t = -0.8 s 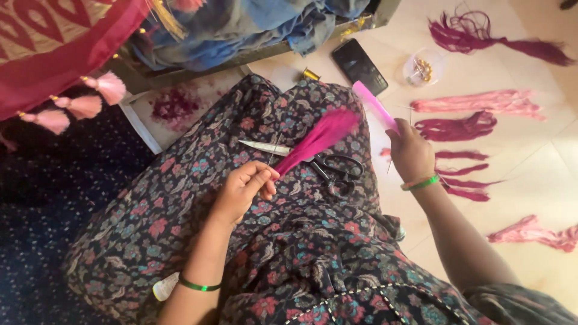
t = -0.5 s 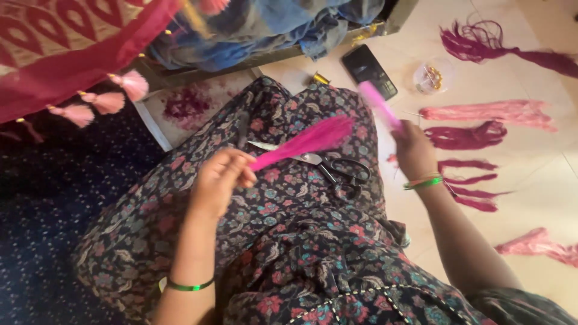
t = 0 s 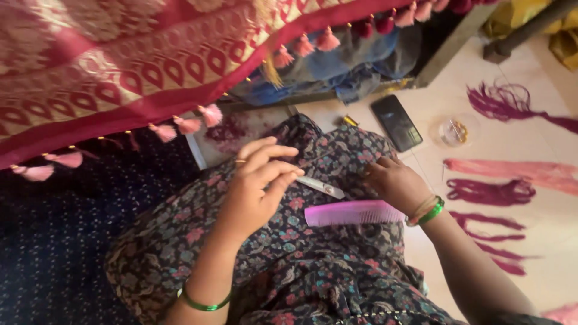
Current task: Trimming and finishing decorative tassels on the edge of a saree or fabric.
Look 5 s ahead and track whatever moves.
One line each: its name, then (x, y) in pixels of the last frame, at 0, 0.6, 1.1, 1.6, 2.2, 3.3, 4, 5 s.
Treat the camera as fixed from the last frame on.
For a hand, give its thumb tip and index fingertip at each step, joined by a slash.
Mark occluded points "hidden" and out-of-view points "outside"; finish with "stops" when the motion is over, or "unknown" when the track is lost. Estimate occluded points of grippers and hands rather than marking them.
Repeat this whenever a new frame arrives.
magenta thread bundle on a needle: (324, 164) (327, 156) (429, 140) (412, 154) (285, 183) (346, 172) (325, 172) (368, 158)
gold thread bundle: (266, 43) (266, 43) (266, 43) (196, 63) (74, 97) stops
left hand: (292, 172)/(293, 169) (329, 172)/(328, 162) (255, 109)/(281, 108) unknown
right hand: (369, 182)/(365, 173) (366, 141)/(365, 130) (472, 102)/(470, 102) (434, 131)/(434, 125) (347, 175)/(344, 167) (425, 136)/(424, 129) (385, 141)/(375, 139) (495, 84)/(479, 90)

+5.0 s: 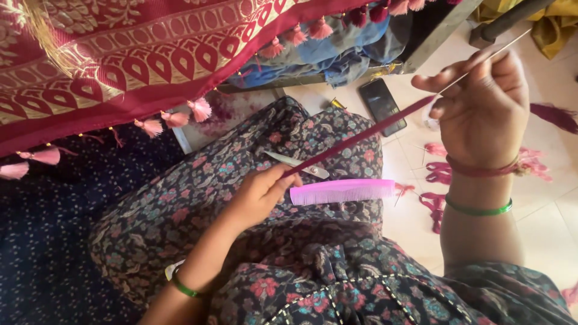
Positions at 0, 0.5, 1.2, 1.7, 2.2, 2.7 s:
magenta thread bundle on a needle: (359, 137) (381, 114) (410, 83) (357, 94) (363, 87) (350, 77)
red and gold saree with tassels: (144, 54) (144, 54) (97, 57) (148, 8) outside outside
left hand: (291, 178)/(298, 180) (252, 150)/(262, 157) (314, 41)/(311, 28) (317, 61)/(316, 57) (328, 84)/(327, 77) (327, 90)/(327, 83)

